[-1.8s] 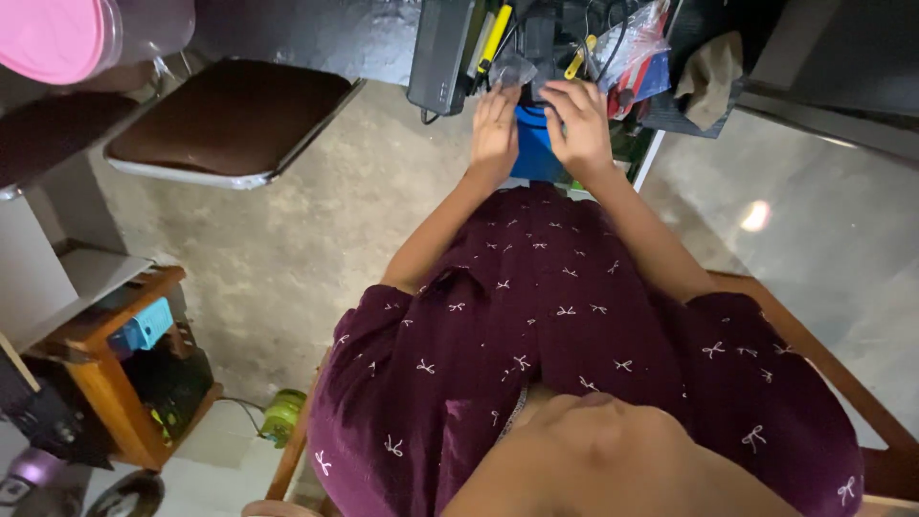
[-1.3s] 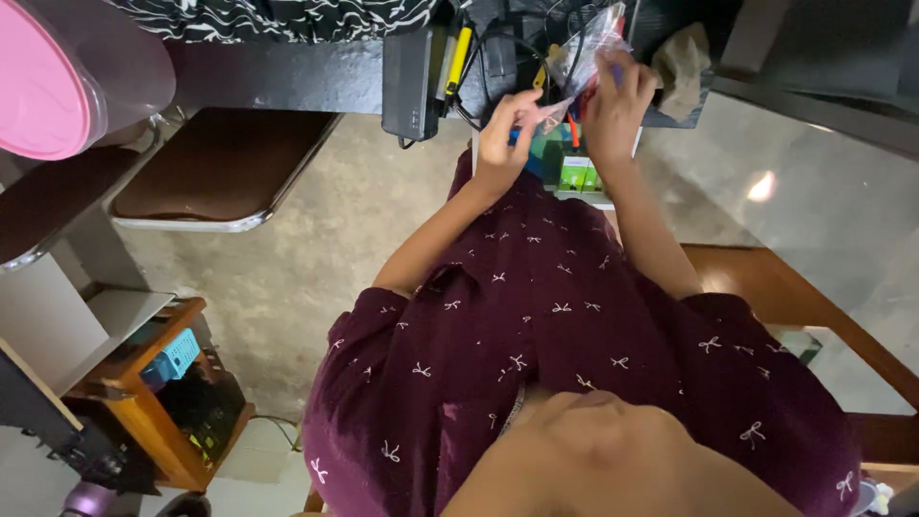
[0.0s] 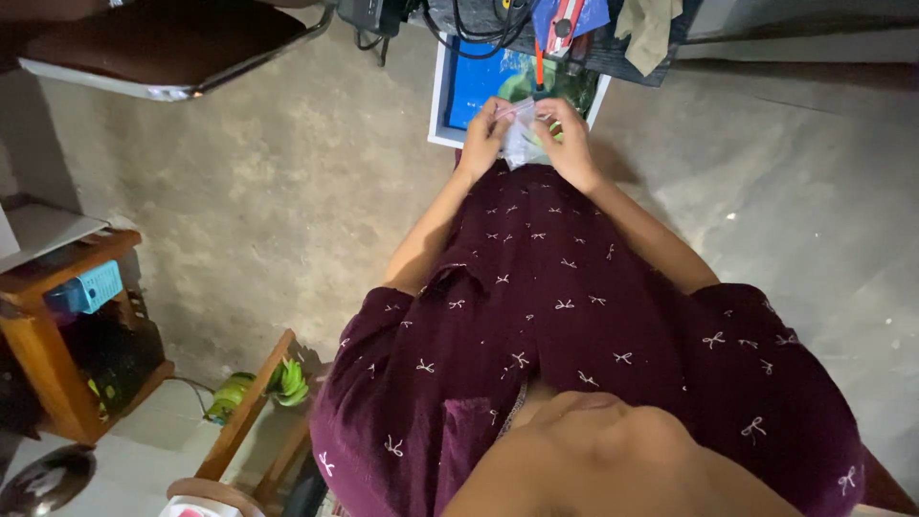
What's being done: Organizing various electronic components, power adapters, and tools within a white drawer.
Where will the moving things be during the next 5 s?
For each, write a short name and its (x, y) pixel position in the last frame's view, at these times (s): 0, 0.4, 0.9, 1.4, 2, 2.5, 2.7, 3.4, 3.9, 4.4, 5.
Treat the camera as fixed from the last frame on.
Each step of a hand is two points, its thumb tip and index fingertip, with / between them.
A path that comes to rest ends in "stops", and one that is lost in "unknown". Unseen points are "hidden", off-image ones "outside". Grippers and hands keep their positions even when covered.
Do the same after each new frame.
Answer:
small clear plastic bag: (520, 132) (517, 126) (516, 118) (521, 116) (518, 120) (511, 117) (504, 111) (509, 114) (513, 116) hidden hidden
red utility knife: (564, 24) (564, 24) (564, 24) (564, 24) (571, 36) (538, 138) (524, 123) (493, 80) (491, 68) stops
blue plastic packet: (570, 19) (570, 19) (570, 19) (570, 19) (570, 19) (570, 19) (570, 19) (570, 19) (570, 19) (571, 29) (532, 113)
left hand: (511, 115)/(510, 110) (515, 119)/(492, 95) (502, 126)/(500, 103) (512, 133)/(523, 109) (512, 115)/(516, 93) (493, 124)/(500, 109) (486, 126)/(489, 106) (482, 117)/(486, 98) (497, 114)/(513, 94) (530, 94)/(542, 58) (518, 130)/(516, 117)
right hand: (535, 121)/(541, 106) (521, 128)/(535, 120) (530, 141)/(526, 129) (568, 48)/(578, 39) (571, 30)/(586, 24) (547, 149)/(544, 149) (529, 134)/(526, 133) (492, 109)/(497, 102) (547, 84)/(552, 68) (566, 44)/(600, 24) (540, 114)/(559, 97)

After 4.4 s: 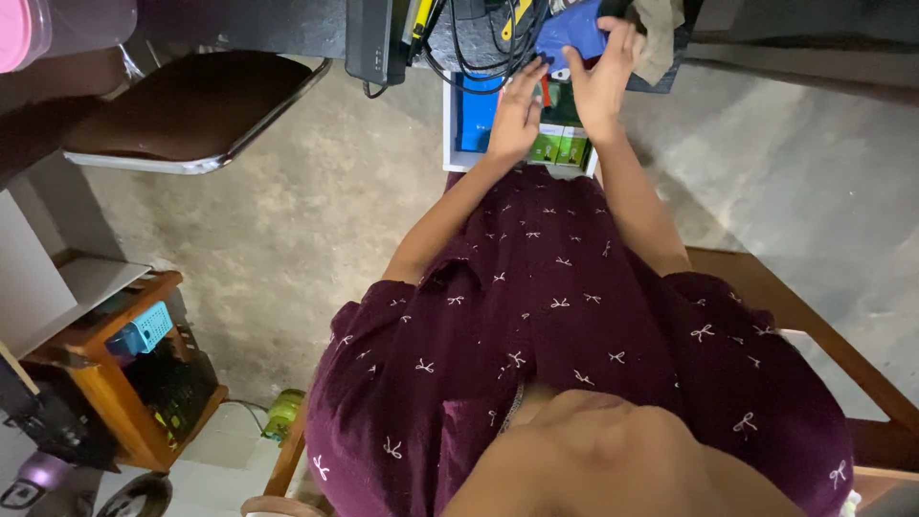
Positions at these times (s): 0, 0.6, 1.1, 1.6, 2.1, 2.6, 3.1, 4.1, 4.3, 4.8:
blue plastic packet: (572, 34) (540, 119) (524, 113) (524, 120) (513, 111) (501, 102) (487, 90) stops
thin orange screwdriver: (546, 90) (546, 90) (546, 90) (546, 90) (542, 60) (536, 52) (516, 99) (492, 91) (490, 88) (487, 100)
dark red-handled screwdriver: hidden (581, 38) (581, 38) (581, 38) (581, 38) (579, 39) (577, 106) (497, 95) (488, 91) (472, 104)
left hand: (536, 101)/(545, 64) (527, 135)/(523, 123) (501, 130)/(500, 104) (512, 133)/(515, 108) (548, 90)/(536, 76) (536, 82)/(535, 72) (514, 121)/(510, 113) (487, 109)/(491, 102) (488, 111)/(490, 101) (488, 124)/(485, 111)
right hand: (567, 48)/(600, 23) (548, 118)/(565, 98) (531, 112)/(539, 99) (561, 116)/(560, 103) (577, 68)/(584, 66) (577, 63)/(577, 56) (570, 138)/(565, 112) (502, 125)/(515, 118) (493, 121)/(514, 119) (503, 123)/(511, 116)

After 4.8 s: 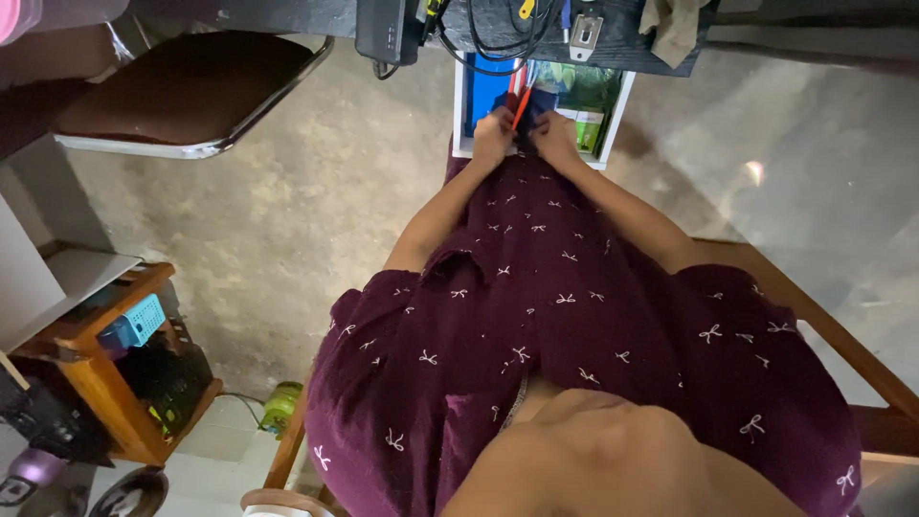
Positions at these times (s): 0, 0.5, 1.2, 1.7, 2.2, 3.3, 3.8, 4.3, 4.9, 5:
thin orange screwdriver: (521, 109) (522, 100) (501, 105) (481, 109) stops
dark red-handled screwdriver: (523, 121) (485, 103) (485, 103) (485, 103) (485, 103) (485, 103) hidden hidden hidden hidden
silver metal latch: (584, 36) (584, 36) (561, 48) (535, 93) (524, 95) hidden hidden hidden hidden hidden
round white dial: outside outside outside hidden hidden (545, 36) (555, 91) (548, 91) (548, 78) (549, 79)
blue pen: (566, 16) (566, 16) (566, 16) (566, 16) (566, 16) (522, 48) (512, 86) (506, 102) stops
left hand: (514, 132)/(511, 118) (522, 132)/(517, 124) (523, 105)/(517, 94) (514, 125)/(509, 97) (515, 136)/(513, 103) (547, 102)/(524, 56) (521, 140)/(508, 100) (522, 147)/(507, 114) stops
right hand: (530, 131)/(537, 123) (534, 118)/(535, 112) (567, 58)/(581, 25) (531, 95)/(538, 88) (535, 92)/(532, 78) (546, 64)/(548, 45) (571, 86)/(567, 77) (548, 97)/(554, 72) (550, 79)/(555, 64) (555, 78)/(563, 64)

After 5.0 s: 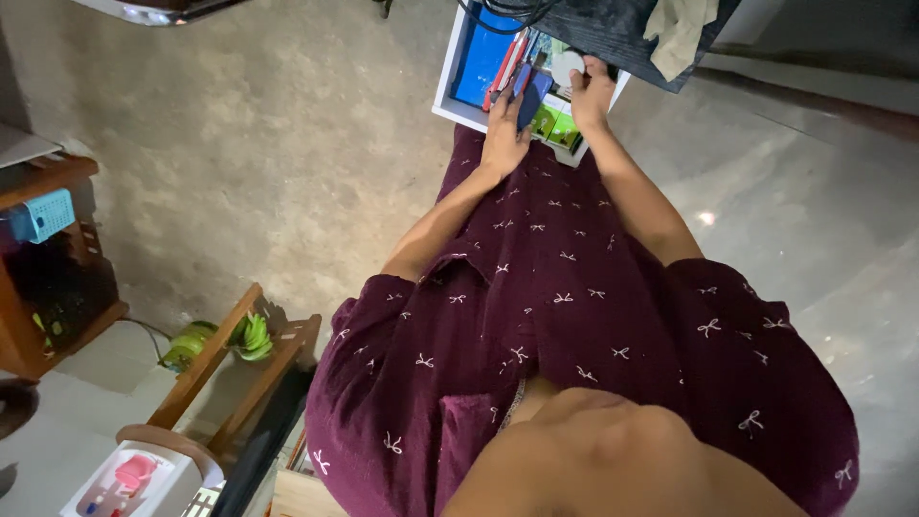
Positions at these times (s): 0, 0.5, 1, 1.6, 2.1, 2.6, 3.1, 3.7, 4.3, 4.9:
round white dial: (567, 69) (572, 80) hidden hidden (552, 111) stops
small yellow key tool: outside outside outside outside outside outside outside (543, 33) (563, 54) (551, 91)
left hand: (527, 129)/(519, 91) (527, 130)/(519, 92) (527, 130)/(519, 93) (523, 130)/(520, 93) (517, 124)/(528, 88) (511, 120)/(519, 81) (510, 121)/(514, 76) (522, 103)/(522, 52) (506, 117)/(502, 71) (517, 140)/(513, 102)
right hand: (573, 70)/(583, 57) (590, 86)/(591, 65) (583, 80)/(581, 68) (578, 90)/(575, 52) (549, 94)/(533, 67) (556, 81)/(555, 75) (549, 93)/(543, 79) (561, 67)/(549, 21) (570, 65)/(573, 53) (563, 95)/(560, 90)

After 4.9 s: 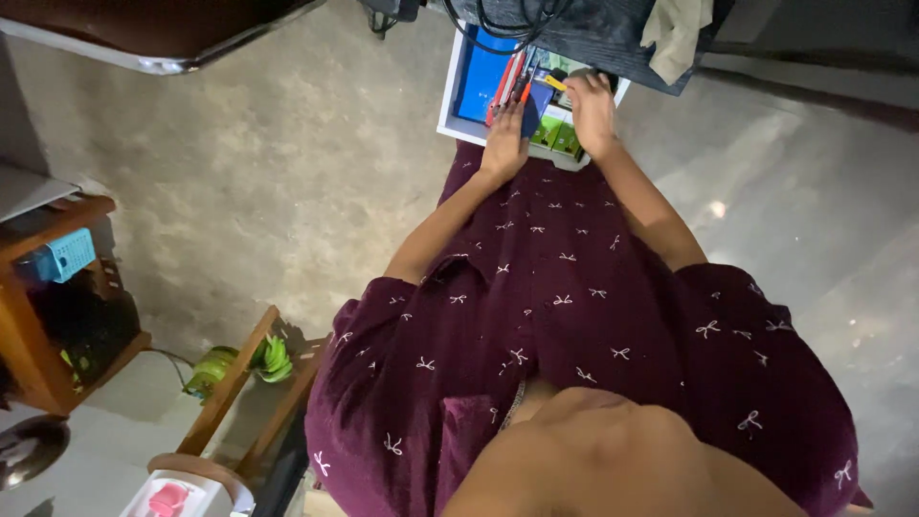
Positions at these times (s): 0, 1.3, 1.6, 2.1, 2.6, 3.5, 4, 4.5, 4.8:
small yellow key tool: (556, 83) (584, 73) stops
yellow blade case: (457, 8) (457, 8) (464, 18) (461, 30) (457, 59) (467, 81) (468, 115) (482, 121) (513, 105)
gray blade case: hidden hidden (476, 18) (474, 30) (474, 52) (496, 69) (485, 100) (555, 109) (548, 99)
left hand: (525, 138)/(519, 100) (442, 101)/(425, 59) (446, 97)/(432, 52) (436, 95)/(431, 54) (435, 92)/(436, 55) (452, 85)/(448, 54) (481, 106)/(488, 94) (486, 106)/(486, 96) (515, 104)/(509, 92)
right hand: (569, 88)/(566, 83) (466, 80)/(462, 34) (464, 84)/(463, 47) (456, 81)/(460, 54) (478, 97)/(471, 70) (508, 100)/(524, 85) (487, 136)/(493, 112) (547, 138)/(554, 132) (544, 121)/(551, 113)

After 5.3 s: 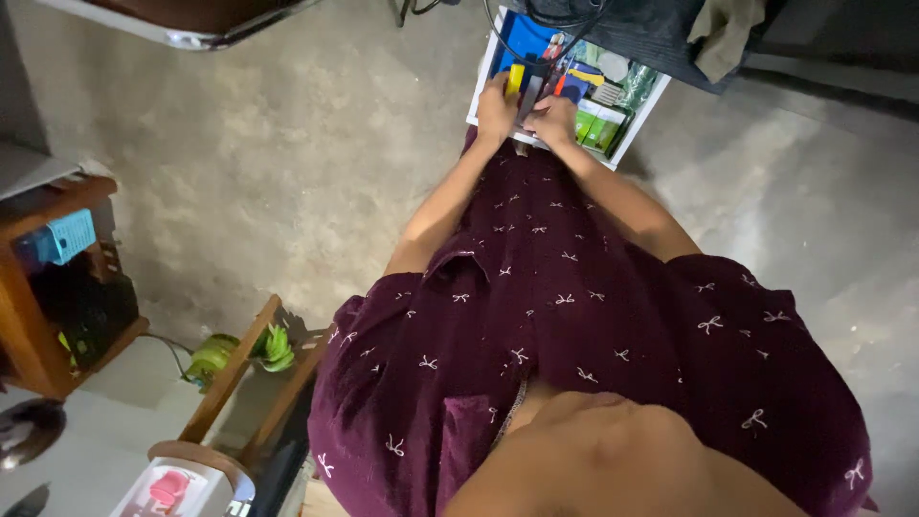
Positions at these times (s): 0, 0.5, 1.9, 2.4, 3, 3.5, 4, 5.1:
gray blade case: (533, 90) (519, 79) (504, 89) (497, 99) (495, 101) hidden hidden hidden
large black power adapter: (305, 25) (305, 25) (305, 25) (305, 25) (305, 25) outside outside outside
left hand: (516, 90)/(510, 71) (508, 83)/(503, 68) (504, 108)/(503, 86) (505, 110)/(507, 92) (477, 98)/(478, 81) outside (393, 3)/outside (377, 56)/outside
right hand: (528, 116)/(535, 110) (517, 106)/(525, 104) (521, 92)/(532, 88) (522, 102)/(531, 99) (512, 80)/(514, 70) (442, 17)/(444, 4) outside outside

